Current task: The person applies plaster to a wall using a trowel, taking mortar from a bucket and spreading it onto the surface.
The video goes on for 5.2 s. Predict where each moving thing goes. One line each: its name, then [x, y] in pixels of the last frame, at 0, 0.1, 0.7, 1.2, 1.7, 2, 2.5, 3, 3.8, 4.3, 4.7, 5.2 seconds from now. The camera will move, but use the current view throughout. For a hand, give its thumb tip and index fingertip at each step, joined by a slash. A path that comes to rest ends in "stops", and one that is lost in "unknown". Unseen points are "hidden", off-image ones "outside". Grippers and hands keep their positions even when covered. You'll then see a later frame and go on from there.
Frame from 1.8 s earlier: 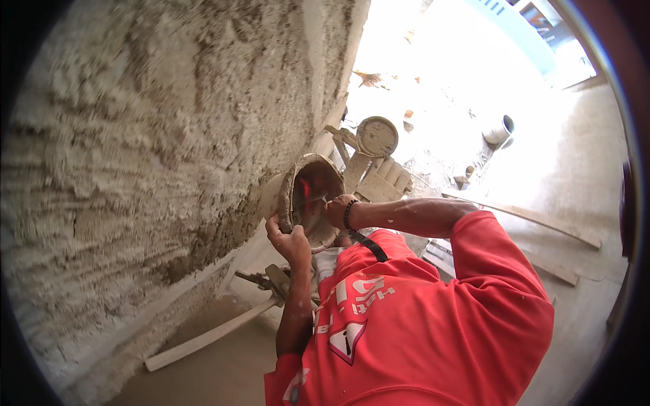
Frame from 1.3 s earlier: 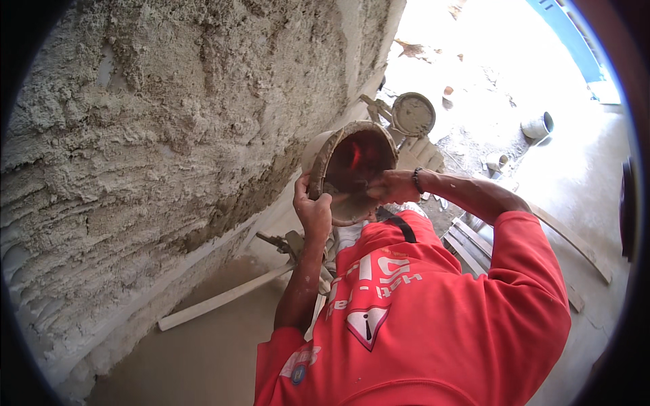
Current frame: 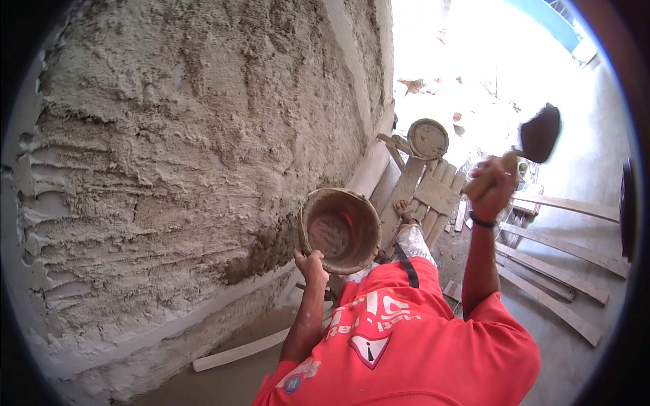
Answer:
empty mortar-stained bucket with reddish bottom: [339, 230] [334, 234] [342, 242] [368, 222] [461, 163] [518, 119] [489, 132] [477, 137] stops
steel trowel with wooden handle: [524, 149] [571, 176] [425, 169] [472, 287] [476, 261] [482, 285] [475, 239] [471, 269] [490, 222] [496, 205] [486, 218] [496, 182]
left hand: [319, 256]/[307, 242] [315, 260]/[303, 247] [324, 269]/[312, 259] [350, 247]/[341, 240] [447, 178]/[438, 171] [503, 201]/[504, 180] [306, 276]/[303, 272] [329, 263]/[334, 265] [344, 247]/[341, 246] [354, 252]/[350, 251] [339, 224]/[336, 224] [373, 194]/[369, 195]
right hand: [498, 167]/[497, 159] [534, 169]/[545, 161] [427, 205]/[428, 190] [460, 300]/[460, 302] [465, 283]/[467, 281] [473, 301]/[475, 299] [470, 262]/[471, 257] [463, 288]/[465, 286] [488, 245]/[488, 242] [494, 228]/[494, 226] [485, 241]/[486, 237] [501, 202]/[502, 201]

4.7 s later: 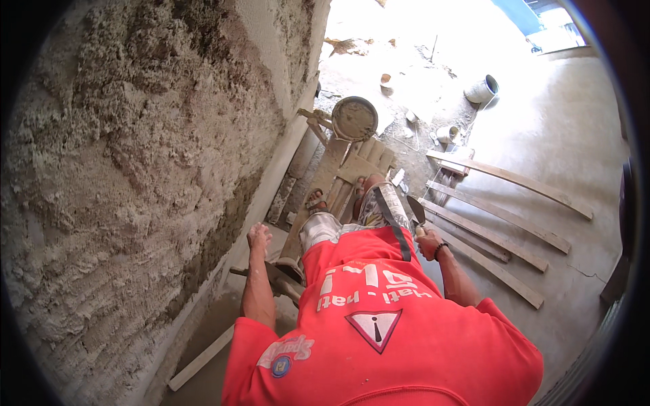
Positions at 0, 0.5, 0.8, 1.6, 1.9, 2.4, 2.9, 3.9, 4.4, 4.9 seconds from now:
bucket full of wet mortar: [354, 120] [354, 120] [354, 120] [354, 120] [354, 119] [336, 143] [326, 168] stops
steel trowel with wooden handle: [417, 217] [432, 179] [422, 137] [379, 89] [369, 83] [336, 101] [319, 133] [326, 157] stops
left hand: [263, 225]/[260, 223] [296, 194]/[292, 192] [331, 178]/[325, 176] [344, 133]/[338, 132] [338, 129]/[340, 131] [321, 161]/[320, 163] [313, 189]/[312, 193] [313, 186]/[310, 192] [314, 185]/[311, 189] [320, 189]/[318, 193]
right hand: [416, 240]/[417, 236] [435, 202]/[436, 199] [428, 159]/[431, 158] [381, 104]/[380, 104] [371, 97]/[372, 97] [351, 118]/[351, 117] [336, 145]/[335, 141] [341, 150]/[336, 150] stops

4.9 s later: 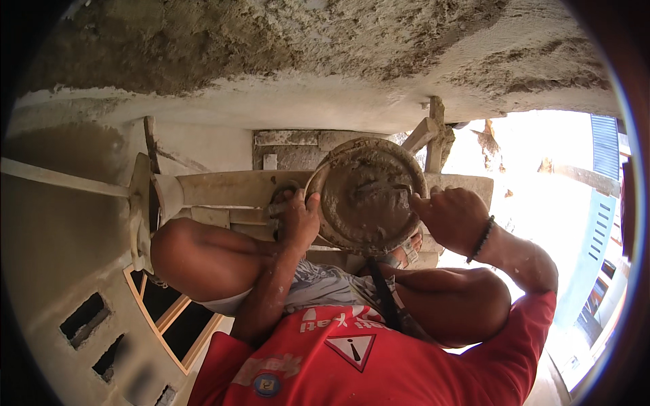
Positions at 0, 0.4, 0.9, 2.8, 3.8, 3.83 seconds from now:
steel trowel with wooden handle: [395, 187] [420, 186] [404, 203] [492, 83] [405, 200] [405, 200]
left hand: [315, 194]/[307, 191] [318, 202]/[308, 198] [319, 199]/[310, 195] [316, 208]/[302, 199] [320, 202]/[307, 198] [320, 202]/[307, 198]
right hand: [420, 214]/[416, 207] [466, 201]/[457, 191] [422, 214]/[422, 209] [526, 109]/[521, 98] [435, 210]/[431, 203] [435, 209]/[431, 202]

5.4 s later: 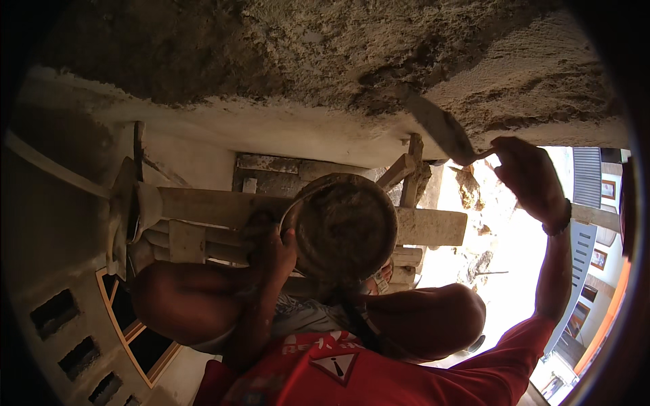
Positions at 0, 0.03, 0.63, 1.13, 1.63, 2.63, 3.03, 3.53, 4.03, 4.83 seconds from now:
bucket full of wet mortar: [340, 227] [343, 227] [350, 228] [332, 233] [339, 234] [340, 229] [334, 232] [334, 231] [339, 236] [330, 236]
steel trowel with wooden handle: [454, 138] [442, 154] [376, 232] [362, 230] [330, 221] [386, 202] [363, 238] [362, 229] [332, 194] [370, 75]
left hand: [291, 229]/[277, 221] [293, 228]/[279, 219] [303, 231]/[292, 223] [284, 235]/[277, 232] [289, 244]/[279, 233] [290, 236]/[282, 234] [290, 237]/[283, 235] [288, 235]/[278, 230] [289, 236]/[280, 230] [287, 239]/[279, 235]
right hand: [497, 169]/[492, 154] [487, 185]/[481, 172] [390, 242]/[387, 234] [389, 238]/[385, 230] [390, 231]/[375, 209] [407, 220]/[398, 211] [384, 243]/[377, 235] [394, 237]/[393, 229] [389, 205]/[379, 194] [433, 109]/[420, 96]

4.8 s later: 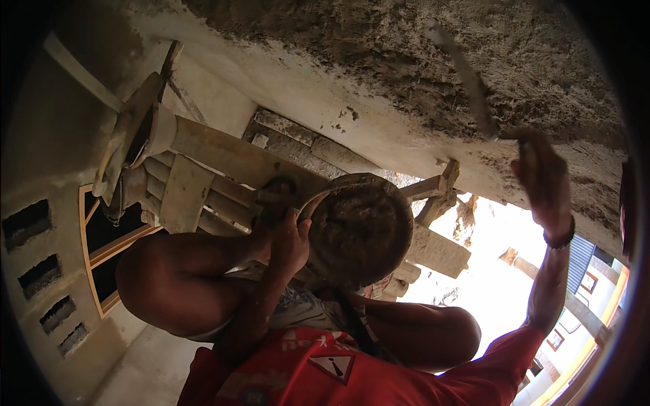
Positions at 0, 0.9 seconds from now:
steel trowel with wooden handle: [479, 101] [388, 234]
right hand: [519, 165]/[515, 148] [410, 254]/[411, 243]

